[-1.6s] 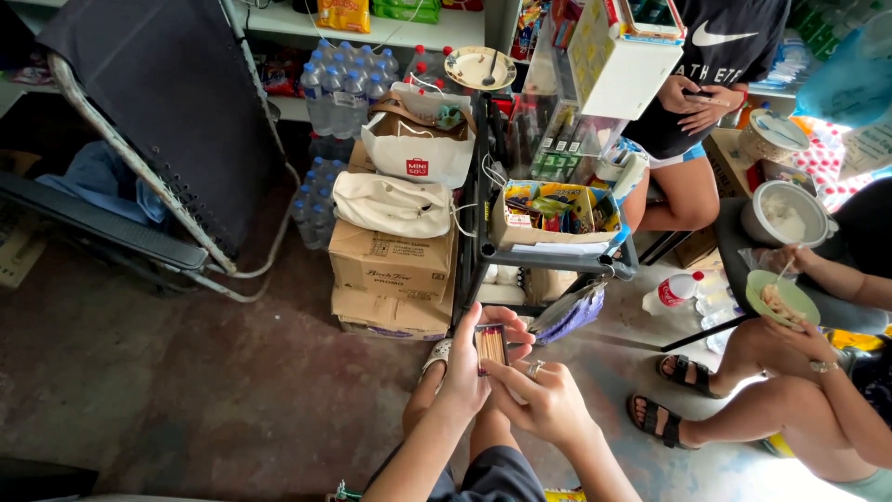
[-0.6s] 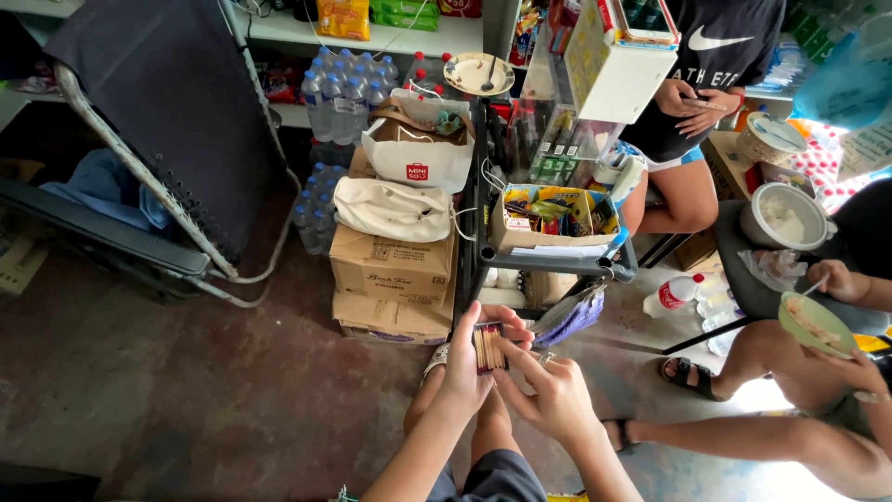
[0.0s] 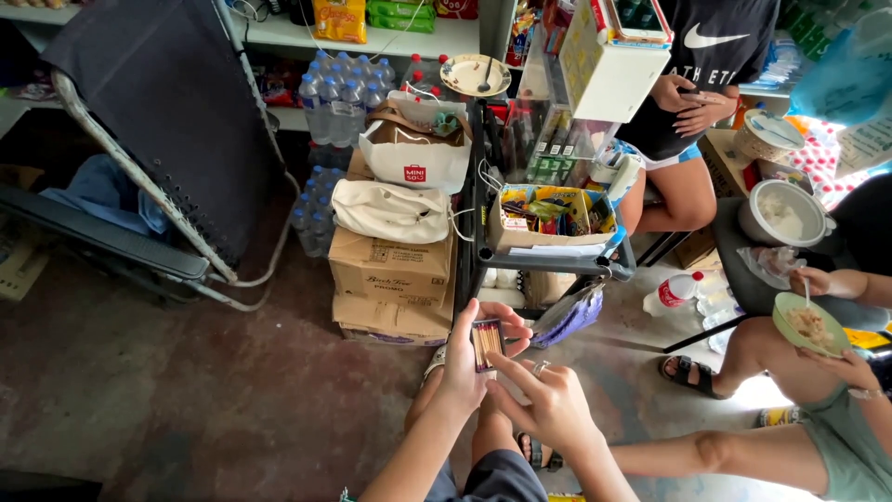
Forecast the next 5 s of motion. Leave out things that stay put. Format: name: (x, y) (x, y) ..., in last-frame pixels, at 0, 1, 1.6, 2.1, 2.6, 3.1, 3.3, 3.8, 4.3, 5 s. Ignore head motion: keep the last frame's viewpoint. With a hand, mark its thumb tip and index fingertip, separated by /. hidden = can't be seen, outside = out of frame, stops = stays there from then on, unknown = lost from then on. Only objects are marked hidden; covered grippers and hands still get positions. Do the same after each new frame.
left hand: (477, 300)/(509, 317) (478, 300)/(510, 318) (476, 298)/(509, 317) (494, 308)/(506, 320) (525, 328)/(519, 325) (517, 330)/(514, 330) (508, 327)/(509, 333) (502, 314)/(505, 321) (472, 291)/(512, 309) (475, 291)/(512, 310)
right hand: (493, 381)/(494, 354) (489, 371)/(490, 336) (487, 376)/(487, 344) (564, 289)/(560, 305) (553, 282)/(549, 296) (560, 283)/(562, 296) (580, 280)/(575, 298) (537, 313)/(537, 328) (499, 349)/(504, 348) (477, 372)/(497, 352)

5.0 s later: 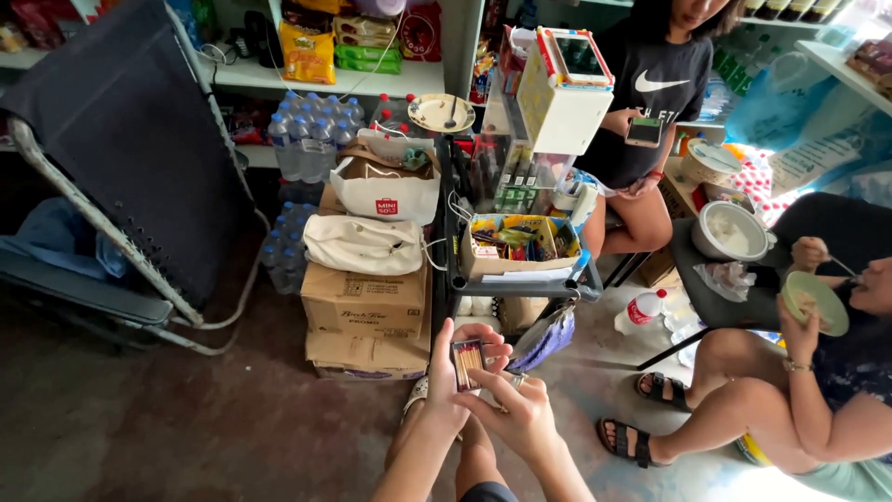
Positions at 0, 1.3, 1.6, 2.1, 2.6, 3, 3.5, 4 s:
open matchbox tray with matches: (468, 364) (473, 388) (471, 384) (467, 385) (463, 384) (471, 382) (470, 385) (463, 377)
left hand: (450, 319)/(487, 336) (496, 361)/(491, 363) (498, 362)/(494, 358) (489, 359)/(489, 362) (479, 351)/(479, 353) (483, 348)/(484, 354) (481, 347)/(482, 353) (472, 341)/(472, 351)
right hand: (456, 400)/(475, 379) (525, 314)/(527, 336) (524, 314)/(520, 333) (520, 316)/(522, 331) (533, 323)/(536, 344) (510, 332)/(521, 351) (518, 328)/(519, 345) (496, 337)/(497, 355)

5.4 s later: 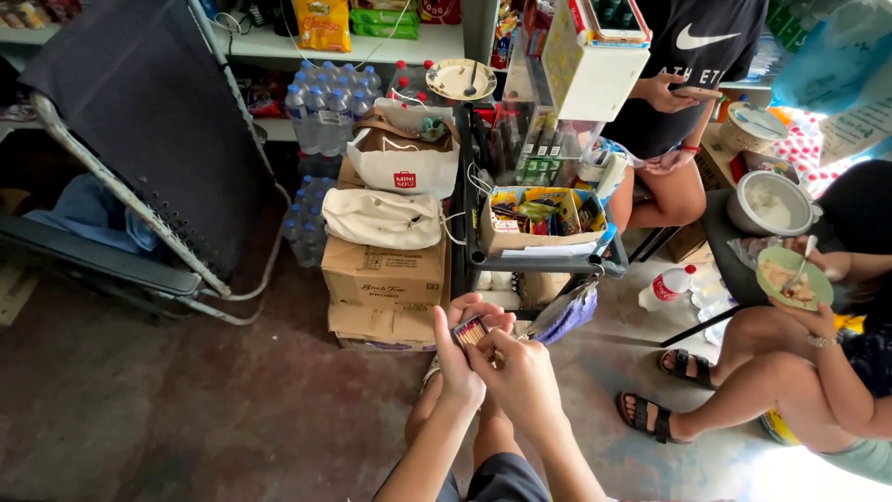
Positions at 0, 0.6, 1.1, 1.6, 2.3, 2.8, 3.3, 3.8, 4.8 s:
open matchbox tray with matches: (471, 336) (466, 341) (468, 339) (465, 339) (465, 336) (467, 339) (507, 361) (507, 358) (491, 359)
left hand: (436, 308)/(478, 303) (432, 306)/(472, 302) (434, 303)/(473, 301) (432, 305)/(472, 302) (432, 303)/(472, 299) (432, 303)/(471, 299) (520, 329)/(516, 335) (528, 337)/(526, 338) (500, 322)/(496, 331)
right hand: (474, 350)/(484, 360) (488, 345)/(482, 343) (484, 357)/(479, 345) (471, 354)/(483, 358) (467, 344)/(485, 359) (485, 335)/(488, 339) (565, 286)/(570, 311) (566, 287)/(564, 313) (524, 321)/(528, 335)

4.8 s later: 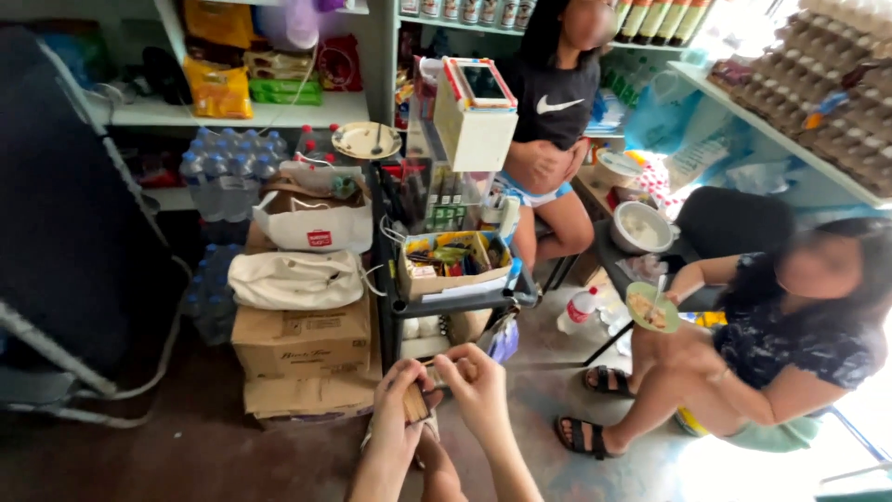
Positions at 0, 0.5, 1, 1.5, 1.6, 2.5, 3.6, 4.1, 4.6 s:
open matchbox tray with matches: (414, 402) (403, 395) (398, 386) (396, 383) (393, 383) (420, 405) (427, 404) (424, 396) (416, 398)
left hand: (418, 363)/(416, 372) (381, 354)/(404, 360) (356, 356)/(399, 347) (357, 355)/(398, 345) (356, 356)/(397, 345) (423, 364)/(426, 376) (443, 371)/(440, 378) (428, 363)/(427, 362) (422, 363)/(421, 366)
right hand: (439, 357)/(445, 370) (434, 386)/(435, 397) (402, 403)/(409, 412) (401, 391)/(411, 403) (395, 397)/(405, 404) (479, 307)/(484, 334) (470, 319)/(473, 340) (467, 316)/(470, 338) (429, 374)/(428, 394)

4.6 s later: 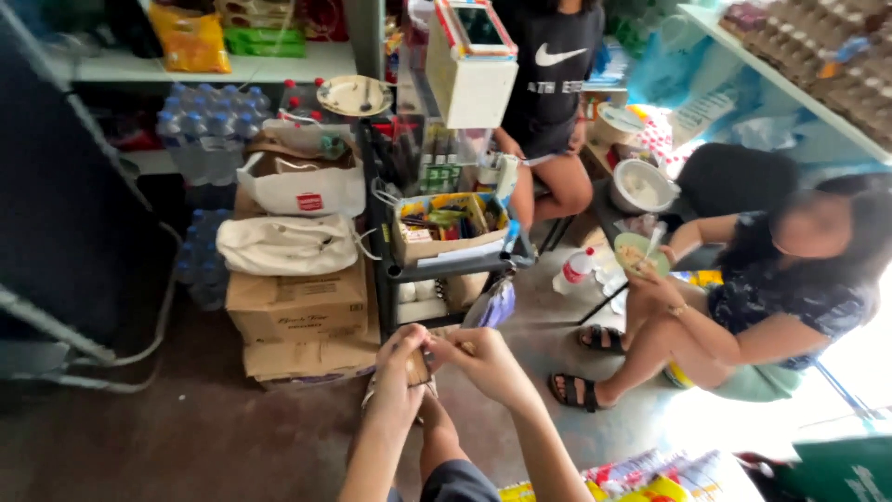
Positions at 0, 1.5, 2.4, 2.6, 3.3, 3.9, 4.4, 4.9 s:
open matchbox tray with matches: (417, 367) (404, 353) (433, 370) (430, 373) (404, 364) (398, 359) stops
left hand: (422, 331)/(421, 334) (373, 325)/(413, 318) (456, 347)/(451, 351) (446, 346)/(444, 351) (384, 325)/(412, 332) (366, 329)/(400, 325) stops
right hand: (431, 344)/(429, 364) (407, 371)/(414, 374) (479, 288)/(483, 319) (487, 283)/(489, 312) (440, 357)/(444, 371) (394, 384)/(393, 369) (402, 382)/(398, 383) (400, 375)/(403, 376)

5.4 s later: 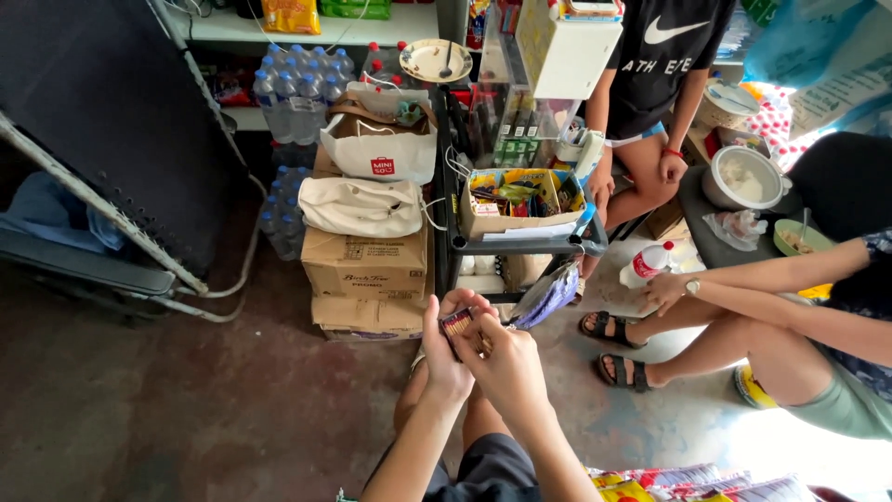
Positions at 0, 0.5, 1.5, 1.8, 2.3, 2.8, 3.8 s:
open matchbox tray with matches: (457, 328) (456, 329) (472, 342) stops
left hand: (434, 297)/(470, 300) (432, 295)/(467, 297) (453, 299)/(484, 297) (455, 296)/(486, 290) (456, 298)/(486, 294) (460, 297)/(491, 295) (475, 307)/(485, 289)
right hand: (459, 338)/(471, 343) (460, 337)/(470, 342) (513, 316)/(525, 352) (487, 334)/(477, 315) (491, 341)/(478, 318) stops

